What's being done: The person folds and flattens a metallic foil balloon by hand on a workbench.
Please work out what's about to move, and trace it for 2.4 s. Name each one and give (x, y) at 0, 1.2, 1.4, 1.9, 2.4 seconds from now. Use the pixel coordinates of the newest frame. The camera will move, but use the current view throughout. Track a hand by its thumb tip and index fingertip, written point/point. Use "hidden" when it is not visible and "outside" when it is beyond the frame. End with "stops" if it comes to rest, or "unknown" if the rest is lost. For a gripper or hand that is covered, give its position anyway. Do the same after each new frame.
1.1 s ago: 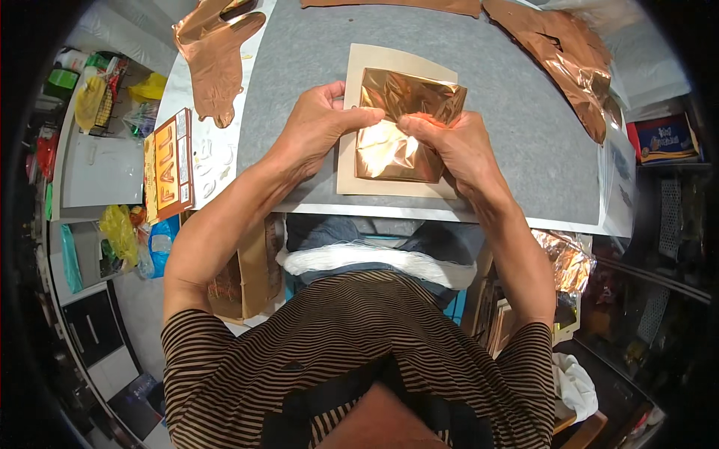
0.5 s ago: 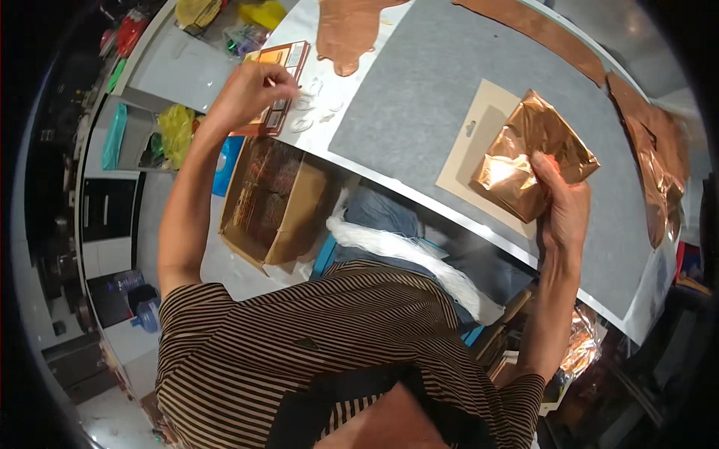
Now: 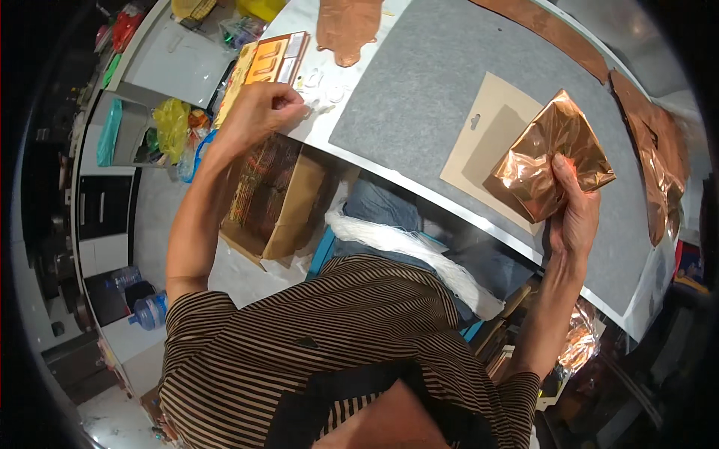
folded copper foil balloon: (550, 157) (532, 156) (528, 154) (518, 145) (520, 147)
left hand: (301, 109)/(293, 108) (480, 94)/(462, 84) (479, 94)/(468, 94) (503, 127)/(497, 114) (510, 128)/(502, 108)
right hand: (560, 160)/(560, 148) (536, 152)/(535, 153) (531, 148)/(530, 151) (522, 140)/(520, 143) (547, 148)/(541, 152)

